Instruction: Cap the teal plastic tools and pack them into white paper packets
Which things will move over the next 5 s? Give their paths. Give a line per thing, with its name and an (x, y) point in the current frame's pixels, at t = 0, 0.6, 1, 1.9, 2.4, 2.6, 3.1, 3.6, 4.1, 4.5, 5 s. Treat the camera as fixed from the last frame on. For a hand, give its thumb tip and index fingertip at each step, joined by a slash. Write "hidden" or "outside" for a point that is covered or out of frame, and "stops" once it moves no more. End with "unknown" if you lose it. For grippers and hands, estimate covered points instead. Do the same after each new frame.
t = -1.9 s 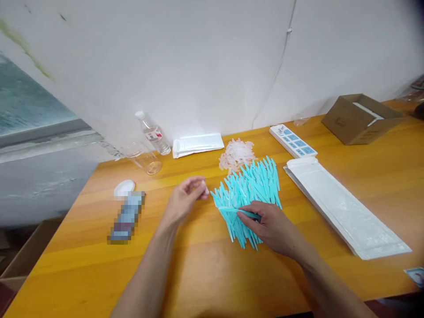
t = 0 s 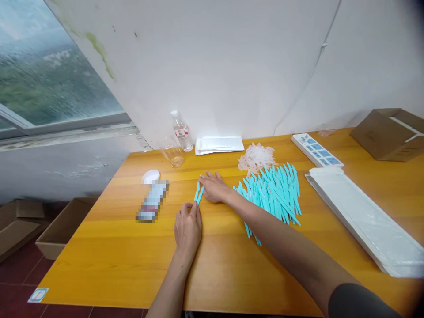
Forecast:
teal plastic tool: hidden hidden hidden (258, 192) (271, 185) (269, 186) (273, 191) (270, 192) (248, 208) (239, 211) (235, 214)
translucent plastic cap: hidden hidden hidden hidden hidden (239, 168) (240, 174) (237, 172) (232, 209) (212, 210) (221, 212)
left hand: (198, 210)/(197, 204) (197, 208)/(197, 206) (206, 211)/(206, 204) (254, 204)/(253, 205) (238, 168)/(240, 169) (236, 171)/(238, 171) (238, 175)/(241, 175) (237, 175)/(234, 177) (228, 210)/(227, 207) (208, 212)/(206, 208) (219, 216)/(218, 212)
right hand: (204, 190)/(198, 183) (207, 190)/(199, 175) (210, 210)/(199, 193) (264, 205)/(252, 198) (277, 196)/(269, 194) (275, 197)/(267, 195) (279, 202)/(271, 200) (276, 202)/(269, 200) (255, 214)/(250, 216) (247, 217)/(243, 220) (243, 219)/(241, 225)

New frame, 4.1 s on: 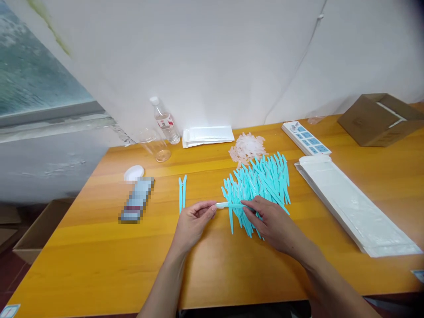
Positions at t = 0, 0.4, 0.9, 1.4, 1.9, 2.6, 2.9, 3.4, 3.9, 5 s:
teal plastic tool: (237, 205) (226, 210) (222, 214) (195, 198) (192, 194) stops
teal plastic tool: hidden hidden hidden hidden (229, 211) (254, 198) (261, 191) (241, 207) (219, 220) (192, 194)
translucent plastic cap: (221, 205) (200, 207) (209, 209) (189, 182) (188, 179) stops
translucent plastic cap: hidden hidden hidden hidden hidden hidden (231, 158) (212, 202) (208, 213) (191, 180)
left hand: (217, 206)/(216, 203) (195, 210)/(194, 205) (207, 213)/(207, 209) (191, 188)/(190, 193) (229, 212)/(227, 220) (228, 156)/(231, 153) (231, 158)/(231, 159) (209, 202)/(214, 202) (215, 218)/(219, 220) (228, 200)/(224, 207)
right hand: (245, 209)/(240, 210) (236, 212)/(232, 216) (232, 215)/(230, 221) (219, 235)/(219, 236) (241, 237)/(242, 249) (255, 202)/(259, 215) (260, 196)/(257, 203) (244, 208)/(240, 214) (224, 221)/(220, 228) (249, 232)/(251, 243)

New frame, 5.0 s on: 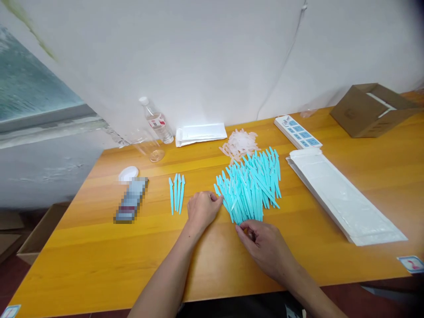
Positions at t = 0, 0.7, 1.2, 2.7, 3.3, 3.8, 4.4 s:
teal plastic tool: hidden (239, 183) (246, 178) (214, 224) (191, 202) (185, 190) (185, 190)
teal plastic tool: hidden hidden hidden hidden hidden (244, 209) (242, 197)
translucent plastic cap: hidden hidden (221, 154) (198, 221) (188, 185) (190, 178) (190, 178)
left hand: (219, 196)/(216, 204) (221, 166)/(222, 167) (221, 153)/(218, 155) (188, 224)/(193, 225) (190, 193)/(191, 198) (236, 199)/(232, 207) (222, 155)/(227, 153)
right hand: (237, 227)/(240, 237) (241, 191)/(234, 191) (248, 185)/(248, 196) (224, 220)/(229, 231) (206, 231)/(208, 237) (243, 210)/(247, 211) (246, 200)/(244, 205)

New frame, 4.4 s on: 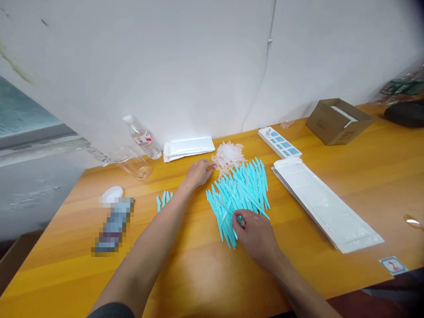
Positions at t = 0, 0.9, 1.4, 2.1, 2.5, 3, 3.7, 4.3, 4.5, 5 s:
teal plastic tool: (232, 212) (204, 235) (204, 243) (175, 213) (174, 206) stops
translucent plastic cap: (214, 165) (182, 227) (192, 238) (177, 195) stops
left hand: (211, 169)/(215, 166) (173, 232)/(172, 229) (180, 241)/(180, 237) (175, 204)/(174, 207) (193, 242)/(193, 255) (216, 223)/(216, 228) (215, 226)/(217, 235) (219, 170)/(215, 174) (218, 173)/(216, 175) (212, 177)/(210, 177)
right hand: (236, 216)/(234, 221) (210, 234)/(214, 241) (210, 243)/(214, 250) (205, 254)/(206, 260) (240, 236)/(242, 238) (239, 219)/(243, 218) (238, 213)/(239, 216) (242, 207)/(242, 213) (243, 206)/(243, 213) (242, 212)/(243, 221)

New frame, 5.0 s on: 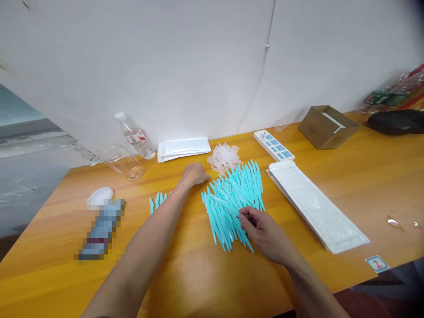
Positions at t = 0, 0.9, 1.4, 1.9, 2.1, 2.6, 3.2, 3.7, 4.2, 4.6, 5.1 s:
teal plastic tool: (231, 208) (199, 248) (176, 256) (147, 225) (148, 223) (147, 217) stops
teal plastic tool: hidden hidden hidden hidden hidden hidden (236, 221) (238, 216) (238, 212) (210, 224) (198, 251)
translucent plastic cap: (208, 179) (184, 242) (168, 241) (144, 206) stops
translucent plastic cap: hidden hidden hidden hidden hidden hidden hidden hidden (210, 170) (184, 221) (189, 248)
left hand: (208, 179)/(206, 179) (176, 242)/(177, 243) (176, 251)/(184, 250) (147, 214)/(146, 219) (148, 214)/(146, 219) (155, 218)/(147, 214) (192, 218)/(193, 217) (210, 172)/(210, 172) (210, 171)/(209, 173) (178, 225)/(180, 222) (184, 249)/(185, 242)
right hand: (239, 215)/(239, 224) (211, 247)/(214, 256) (185, 264)/(188, 279) (192, 281)/(194, 295) (192, 279)/(197, 294) (205, 277)/(213, 293) (238, 225)/(241, 221) (243, 221)/(242, 226) (239, 208)/(234, 221) (216, 225)/(229, 239) (204, 246)/(218, 262)

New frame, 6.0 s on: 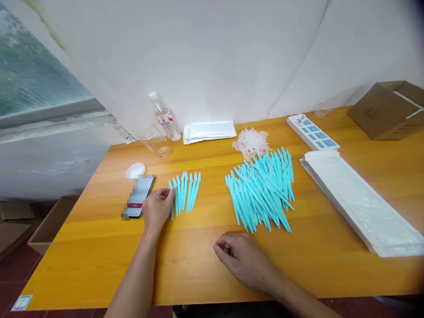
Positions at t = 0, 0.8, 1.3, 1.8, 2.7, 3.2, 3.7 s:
teal plastic tool: (172, 200) (172, 191) stops
teal plastic tool: hidden hidden (268, 197) (273, 191) (264, 186) (226, 211) (221, 215)
translucent plastic cap: hidden hidden hidden hidden (212, 182) (194, 204) (201, 214)
left hand: (174, 189)/(171, 193) (180, 193)/(172, 192) (234, 165)/(233, 166) (240, 149)/(245, 148) (212, 187)/(214, 180) (190, 210)/(197, 202) (195, 217)/(198, 214)
right hand: (217, 246)/(222, 260) (220, 247)/(222, 258) (270, 200)/(272, 195) (273, 199)/(271, 201) (272, 193)/(269, 194) (243, 212)/(236, 218) (236, 214)/(236, 226)

